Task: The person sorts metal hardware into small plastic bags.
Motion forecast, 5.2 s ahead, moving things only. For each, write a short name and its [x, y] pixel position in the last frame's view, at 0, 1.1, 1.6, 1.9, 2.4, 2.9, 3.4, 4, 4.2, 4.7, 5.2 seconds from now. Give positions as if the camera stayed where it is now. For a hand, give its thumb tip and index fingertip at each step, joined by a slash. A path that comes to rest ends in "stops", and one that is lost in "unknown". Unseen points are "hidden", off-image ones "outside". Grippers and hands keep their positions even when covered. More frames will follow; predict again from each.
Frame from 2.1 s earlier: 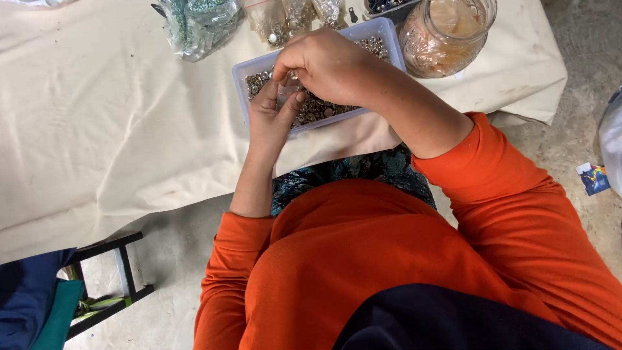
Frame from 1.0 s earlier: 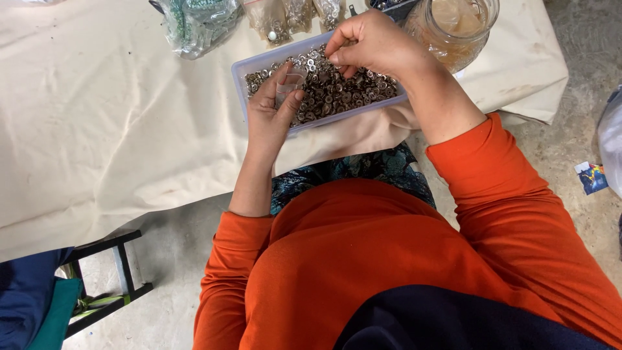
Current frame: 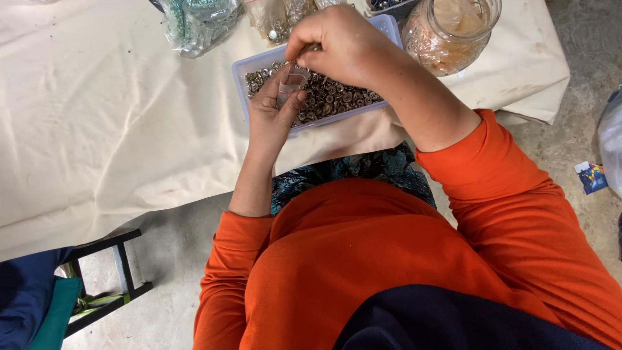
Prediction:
left hand: [304, 92]/[293, 64] [304, 92]/[294, 65] [303, 90]/[298, 71] [303, 89]/[298, 66] [300, 89]/[289, 61] [301, 89]/[290, 61] [303, 90]/[292, 62] [302, 90]/[293, 62] [302, 91]/[292, 63] [304, 90]/[295, 63] [279, 93]/[280, 51]
right hand: [299, 59]/[287, 60] [297, 65]/[285, 66] [297, 66]/[282, 71] [291, 61]/[280, 64] [311, 46]/[293, 54] [329, 66]/[327, 62] [317, 46]/[313, 42] [296, 62]/[287, 58] [299, 59]/[291, 61] [292, 72]/[281, 67] [295, 73]/[295, 68]

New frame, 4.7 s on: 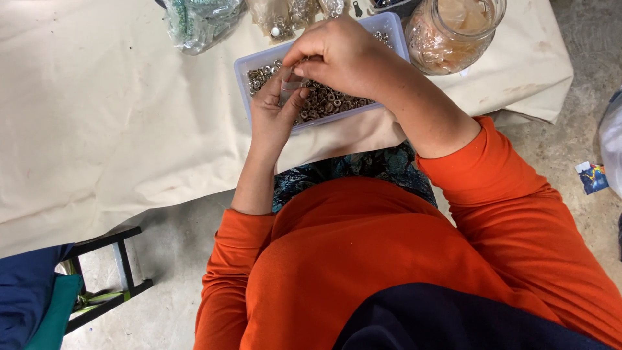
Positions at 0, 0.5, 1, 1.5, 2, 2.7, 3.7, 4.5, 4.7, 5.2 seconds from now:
small clear zip bag: [291, 87] [299, 88] [311, 84] [308, 95] [298, 120] [319, 6] [332, 5] stops
small clear zip bag: hidden hidden hidden hidden hidden hidden hidden hidden [388, 34] [328, 99]
left hand: [307, 88]/[298, 61] [283, 91]/[283, 48] [321, 119]/[317, 89] [315, 124]/[315, 127] [305, 135]/[291, 100] [232, 133]/[188, 110] [229, 132]/[193, 108] [235, 125]/[202, 103] [284, 126]/[257, 83] [312, 116]/[318, 113]
right hand: [296, 69]/[285, 65] [299, 71]/[299, 66] [305, 75]/[292, 39] [330, 91]/[315, 79] [310, 129]/[301, 127] [322, 5]/[321, 7] outside unknown

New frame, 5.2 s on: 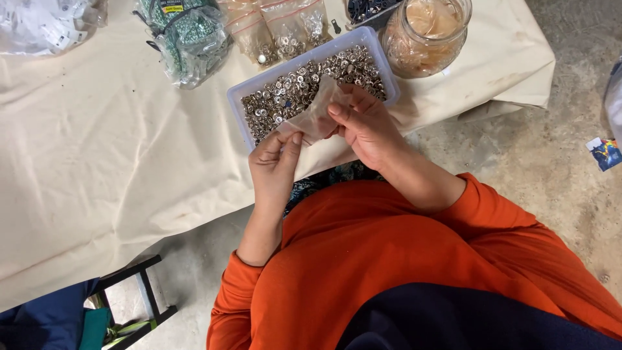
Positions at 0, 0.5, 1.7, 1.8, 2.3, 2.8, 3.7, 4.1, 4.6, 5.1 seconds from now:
small clear zip bag: [313, 117] [309, 132] [320, 189] [315, 188] [287, 169] [248, 136] [282, 104] stops
pinch of silver snap fasteners: hidden hidden hidden hidden hidden hidden [323, 68] [306, 71] [291, 66] [290, 66]
left hand: [300, 134]/[305, 131] [309, 138]/[304, 145] [328, 200]/[337, 170] [324, 197]/[331, 170] [289, 178]/[290, 146] [249, 145]/[235, 118] [293, 112]/[274, 87] stops
right hand: [331, 105]/[332, 96] [329, 128]/[317, 131] [327, 200]/[324, 191] [327, 198]/[327, 188] [323, 109]/[291, 105] [338, 91]/[316, 92] [317, 73]/[309, 66] [301, 79]/[288, 77] [289, 79]/[273, 68] [287, 78]/[271, 70]

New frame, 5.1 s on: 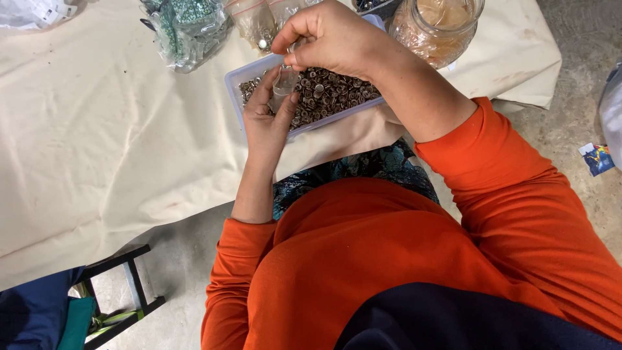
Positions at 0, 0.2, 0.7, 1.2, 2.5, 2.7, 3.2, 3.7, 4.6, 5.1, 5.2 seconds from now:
pinch of silver snap rings: hidden hidden hidden hidden hidden [308, 68] [289, 63] [286, 61] [293, 53] [291, 65] [290, 61]
right hand: [291, 61]/[274, 52] [287, 63]/[273, 60] [286, 60]/[274, 55] [286, 64]/[272, 59] [320, 83]/[306, 82] [310, 67]/[303, 61] [292, 67]/[280, 63] [288, 59]/[279, 57] [292, 53]/[279, 52] [289, 60]/[273, 58] [289, 58]/[273, 55]

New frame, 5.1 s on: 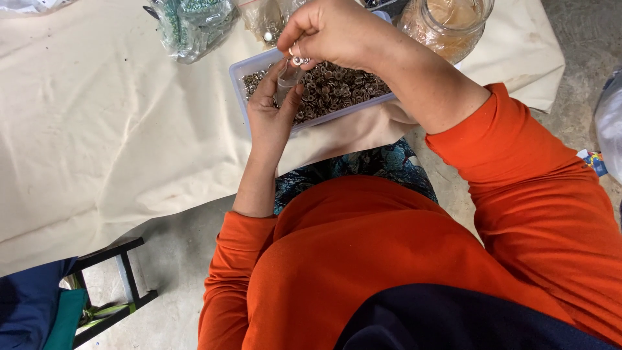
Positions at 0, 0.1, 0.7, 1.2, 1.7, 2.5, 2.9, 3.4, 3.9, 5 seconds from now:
pinch of silver snap rings: [298, 57] [297, 54] [294, 54] [297, 53] [288, 67] hidden hidden hidden hidden hidden
pinch of silver snap fasteners: hidden hidden hidden hidden hidden hidden hidden [322, 59] [310, 54] [294, 55]
right hand: [297, 52]/[280, 50] [297, 50]/[280, 47] [295, 49]/[281, 51] [299, 51]/[275, 54] [295, 60]/[273, 63] [321, 65]/[312, 54] [321, 90]/[308, 86] [325, 60]/[316, 52] [315, 57]/[305, 49] [295, 60]/[285, 54]

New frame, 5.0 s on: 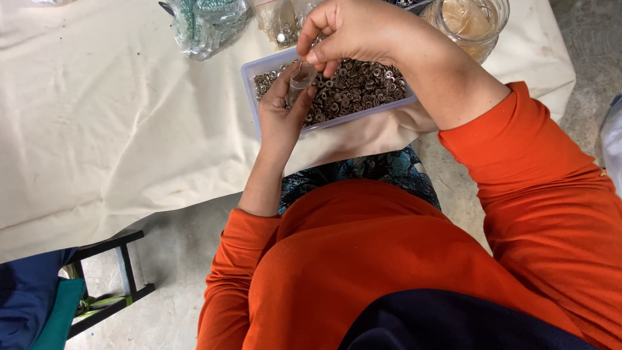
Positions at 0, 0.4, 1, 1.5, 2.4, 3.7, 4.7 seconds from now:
right hand: [309, 62]/[300, 55] [305, 69]/[295, 60] [313, 65]/[295, 63] [309, 58]/[292, 66] [324, 58]/[309, 57] [305, 70]/[299, 67] [328, 65]/[327, 64]

